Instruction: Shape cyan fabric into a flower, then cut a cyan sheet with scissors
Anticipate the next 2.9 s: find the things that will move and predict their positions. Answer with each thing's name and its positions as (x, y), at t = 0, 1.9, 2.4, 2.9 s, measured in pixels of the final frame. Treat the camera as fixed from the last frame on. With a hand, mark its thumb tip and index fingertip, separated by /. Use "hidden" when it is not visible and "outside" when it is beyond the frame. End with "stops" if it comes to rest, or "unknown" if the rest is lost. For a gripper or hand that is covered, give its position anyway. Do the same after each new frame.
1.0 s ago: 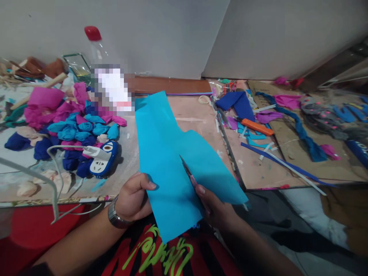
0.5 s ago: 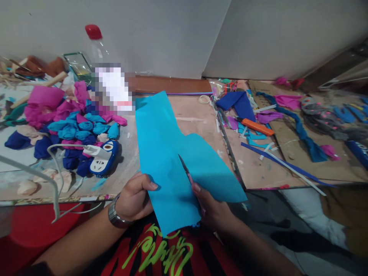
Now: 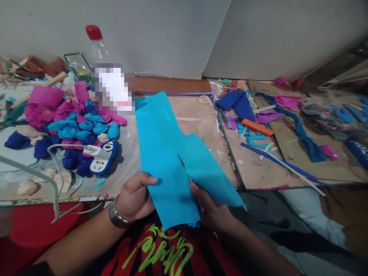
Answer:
left hand: (158, 176)/(178, 163) (159, 178)/(180, 167) (159, 179)/(178, 173) (159, 180)/(179, 173)
right hand: (191, 201)/(180, 186) (185, 198)/(182, 201) (184, 199)/(179, 181) (190, 188)/(177, 181)

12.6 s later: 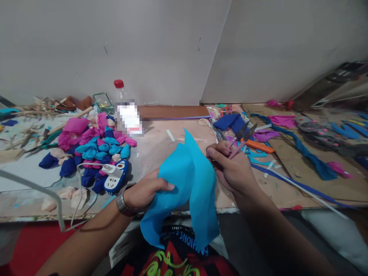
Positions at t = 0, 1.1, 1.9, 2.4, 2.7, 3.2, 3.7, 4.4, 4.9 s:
cyan sheet: (185, 175) (185, 177) (185, 166) (173, 174) (166, 174) (163, 165) (164, 164) (165, 162) (164, 161)
pink-handled scissors: (236, 145) (213, 148) (222, 145) (230, 148) (204, 180) (188, 200) (185, 194) (181, 190) (180, 187)
left hand: (175, 185)/(183, 171) (180, 180)/(175, 148) (169, 173)/(174, 149) (168, 171)/(161, 143) (167, 169)/(159, 140) (162, 162)/(151, 133) (164, 164)/(151, 133) (164, 169)/(152, 134) (164, 171)/(153, 134)
right hand: (207, 148)/(224, 155) (189, 160)/(208, 162) (201, 152)/(216, 155) (227, 143)/(219, 157) (206, 171)/(192, 183) (190, 200)/(180, 212) (184, 193)/(171, 195) (180, 190)/(173, 188) (178, 187)/(172, 188)

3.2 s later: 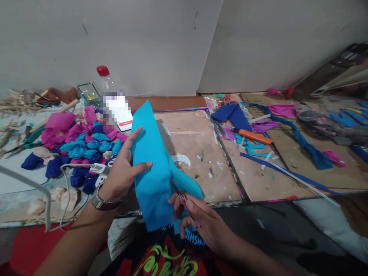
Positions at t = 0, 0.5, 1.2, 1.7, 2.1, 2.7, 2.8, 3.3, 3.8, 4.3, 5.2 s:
pink-handled scissors: (183, 199) (180, 193) (177, 189) (175, 186) (175, 185) (174, 185) (174, 184) (174, 184) (173, 181) (172, 184) (172, 184)
left hand: (155, 160)/(142, 128) (157, 162)/(142, 127) (157, 167)/(143, 129) (157, 170)/(144, 129) (158, 169)/(144, 130) (157, 168)/(144, 130) (157, 169)/(144, 130) (156, 169)/(143, 130) (156, 171)/(142, 130) (155, 171)/(139, 129) (158, 177)/(144, 131)
right hand: (186, 199)/(175, 212) (180, 192)/(166, 193) (175, 189)/(169, 186) (173, 186)/(167, 187) (172, 185)/(168, 187) (172, 185)/(166, 184) (172, 184)/(166, 185) (172, 184)/(166, 184) (172, 182)/(167, 185) (172, 184)/(168, 191) (171, 186)/(168, 183)

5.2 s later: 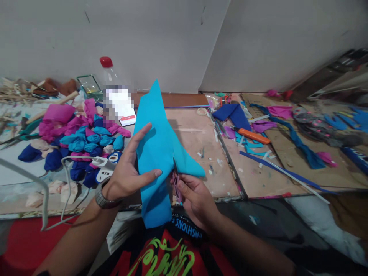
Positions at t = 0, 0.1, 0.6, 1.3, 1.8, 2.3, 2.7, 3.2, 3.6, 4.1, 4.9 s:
cyan sheet: (160, 152) (161, 152) (161, 152) (165, 152) (166, 151) (169, 151) (167, 151) (157, 150) (150, 144) (158, 136) (153, 149)
pink-handled scissors: (176, 179) (176, 178) (176, 178) (178, 177) (178, 176) (179, 174) (179, 174) (176, 174) (182, 178) (183, 174) (173, 173)
left hand: (163, 171)/(150, 125) (163, 172)/(150, 125) (163, 172)/(151, 126) (165, 176)/(154, 128) (164, 176)/(154, 129) (167, 179)/(157, 132) (163, 172)/(153, 131) (163, 161)/(146, 122) (145, 148)/(138, 124) (146, 145)/(139, 125) (161, 163)/(144, 126)
right hand: (176, 180)/(171, 177) (175, 180)/(171, 179) (175, 179)/(170, 180) (178, 178)/(172, 179) (177, 176)/(172, 180) (178, 174)/(177, 185) (177, 175)/(174, 182) (177, 178)/(169, 173) (181, 184)/(174, 172) (182, 182)/(177, 173) (171, 175)/(163, 170)

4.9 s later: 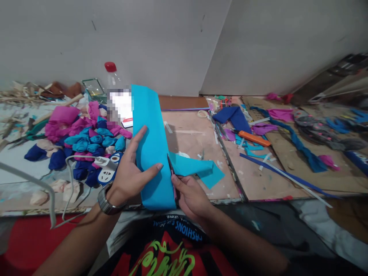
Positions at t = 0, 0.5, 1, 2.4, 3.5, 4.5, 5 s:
cyan sheet: (153, 150) (155, 148) (155, 148) (158, 154) (155, 153) (153, 154) (159, 148)
pink-handled scissors: (173, 173) (173, 170) (173, 170) (173, 178) (175, 176) (175, 177) (177, 184)
left hand: (161, 163)/(145, 128) (165, 167)/(149, 129) (165, 168)/(148, 130) (160, 158)/(158, 133) (165, 173)/(145, 124) (152, 162)/(144, 129) (150, 151)/(142, 126)
right hand: (171, 175)/(163, 171) (172, 173)/(165, 167) (172, 173)/(165, 168) (171, 186)/(164, 179) (174, 187)/(166, 183) (174, 185)/(171, 187) (166, 190)/(169, 173)

